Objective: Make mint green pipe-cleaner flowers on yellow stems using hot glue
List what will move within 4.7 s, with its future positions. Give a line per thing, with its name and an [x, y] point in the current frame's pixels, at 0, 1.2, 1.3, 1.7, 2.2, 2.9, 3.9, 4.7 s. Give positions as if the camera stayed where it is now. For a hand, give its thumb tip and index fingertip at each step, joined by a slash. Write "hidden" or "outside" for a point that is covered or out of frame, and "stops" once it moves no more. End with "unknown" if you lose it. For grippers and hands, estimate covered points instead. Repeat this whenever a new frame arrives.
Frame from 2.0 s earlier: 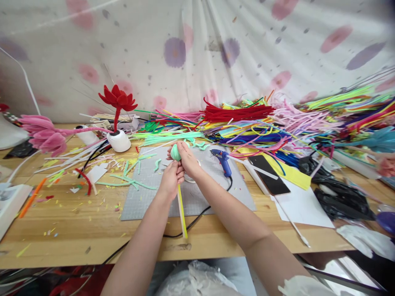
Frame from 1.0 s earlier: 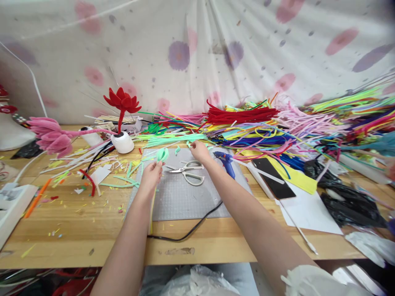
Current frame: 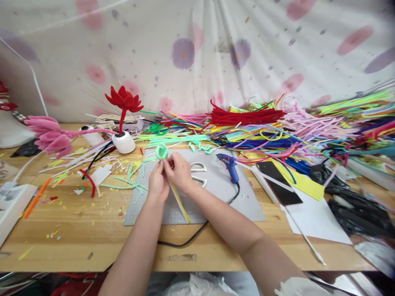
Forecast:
mint green pipe-cleaner flower on yellow stem: [172, 183] [174, 190] [173, 191] [169, 195] [168, 191] [165, 196] [166, 197] [172, 191]
left hand: [166, 160]/[168, 160] [170, 166]/[171, 166] [171, 167]/[172, 166] [171, 164]/[174, 168] [174, 163]/[175, 169] [175, 164]/[176, 173] [176, 164]/[175, 173] [169, 160]/[171, 163]
right hand: [164, 162]/[166, 165] [170, 166]/[173, 166] [174, 157]/[175, 155] [169, 160]/[164, 150] [169, 162]/[170, 151] [174, 155]/[169, 154] [173, 154]/[173, 155] [182, 154]/[181, 152]

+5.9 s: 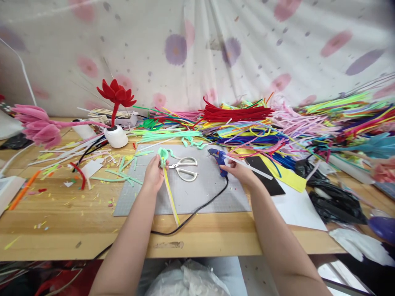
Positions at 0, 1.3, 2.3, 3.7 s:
mint green pipe-cleaner flower on yellow stem: [167, 183] [176, 187] [179, 176] [182, 162]
blue hot glue gun: [220, 159] [197, 151] [221, 160] [220, 162]
left hand: [160, 154]/[162, 157] [169, 159]/[168, 159] [165, 154]/[162, 152] [155, 155]/[154, 157]
right hand: [221, 166]/[228, 165] [192, 155]/[195, 159] [220, 170]/[230, 170] [163, 161]/[167, 166]

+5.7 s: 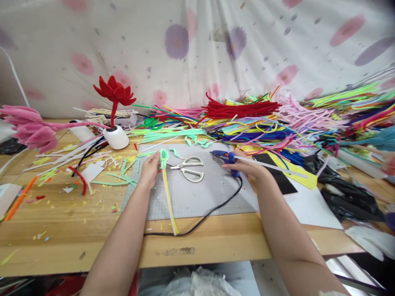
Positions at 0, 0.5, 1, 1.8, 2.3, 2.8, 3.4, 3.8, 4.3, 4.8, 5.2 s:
blue hot glue gun: hidden [207, 147] [198, 152] [196, 152] [197, 153] [197, 152] [197, 154] [197, 152] [196, 154] [196, 155] [193, 157]
left hand: [161, 151]/[162, 158] [170, 154]/[170, 160] [170, 154]/[170, 161] [170, 154]/[170, 162] [169, 154]/[169, 162] stops

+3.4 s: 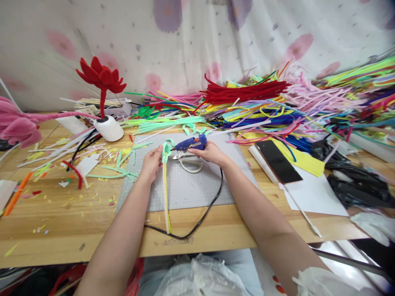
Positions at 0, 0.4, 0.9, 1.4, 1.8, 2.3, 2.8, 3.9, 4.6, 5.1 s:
right hand: [188, 150]/[192, 151] [188, 147]/[191, 148] [189, 151]/[192, 153] [188, 152]/[192, 154] [186, 154]/[190, 155] [185, 154]/[189, 154] [185, 157]/[185, 153] [185, 158]/[184, 152] [185, 155]/[185, 151] [187, 152]/[188, 150]

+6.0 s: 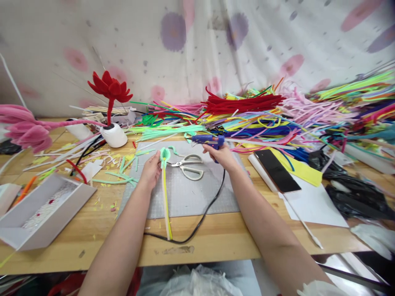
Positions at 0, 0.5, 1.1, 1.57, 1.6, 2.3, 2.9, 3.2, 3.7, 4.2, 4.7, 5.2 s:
mint green pipe-cleaner flower on yellow stem: [165, 191] [149, 169] [153, 182] [161, 189] [163, 189] [175, 193] [170, 193] [170, 192] [171, 192] [171, 193] [174, 192] [175, 191]
blue hot glue gun: [210, 142] [220, 147] [223, 151] stops
mint green pipe-cleaner petal: [175, 151] [175, 151] [174, 151] [177, 152] [178, 152] [183, 155] [179, 157] stops
left hand: [161, 150]/[164, 155] [126, 137]/[134, 141] [136, 144]/[144, 147] [148, 147]/[153, 150] [151, 148]/[155, 150] [175, 150]/[174, 154] [174, 149]/[172, 153] [174, 149]/[173, 152] stops
right hand: [204, 145]/[205, 151] [214, 152]/[218, 152] [178, 149]/[179, 148] [176, 149]/[177, 148] [178, 149]/[179, 148] [186, 152]/[185, 152] [182, 154]/[182, 156] [181, 154]/[182, 156] [180, 154]/[181, 155] [179, 155]/[181, 155] [177, 154]/[180, 152] [181, 157]/[181, 151]

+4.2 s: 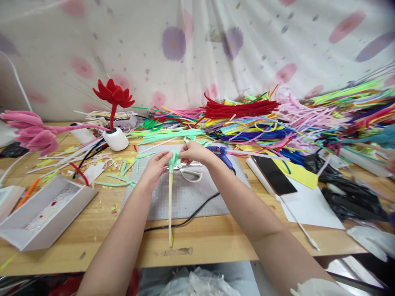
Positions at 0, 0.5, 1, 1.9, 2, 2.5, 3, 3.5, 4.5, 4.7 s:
mint green pipe-cleaner flower on yellow stem: [170, 195] [173, 194] [175, 193] [175, 192] [175, 192] [178, 189] [184, 174] [184, 175] [168, 178] [168, 182]
left hand: [175, 153]/[173, 154] [174, 152]/[172, 154] [176, 151]/[173, 153] [176, 151]/[173, 152] [175, 151]/[172, 152] [169, 148]/[170, 150] [166, 148]/[175, 151] [171, 150]/[179, 151] [168, 153]/[171, 150] [172, 156]/[175, 151]
right hand: [179, 158]/[180, 159] [177, 157]/[180, 156] [180, 160]/[180, 154] [178, 159]/[183, 152] [178, 159]/[182, 152] [174, 156]/[180, 158] [174, 164]/[176, 168] [173, 162]/[174, 166] [184, 149]/[184, 153] [187, 146]/[183, 136]

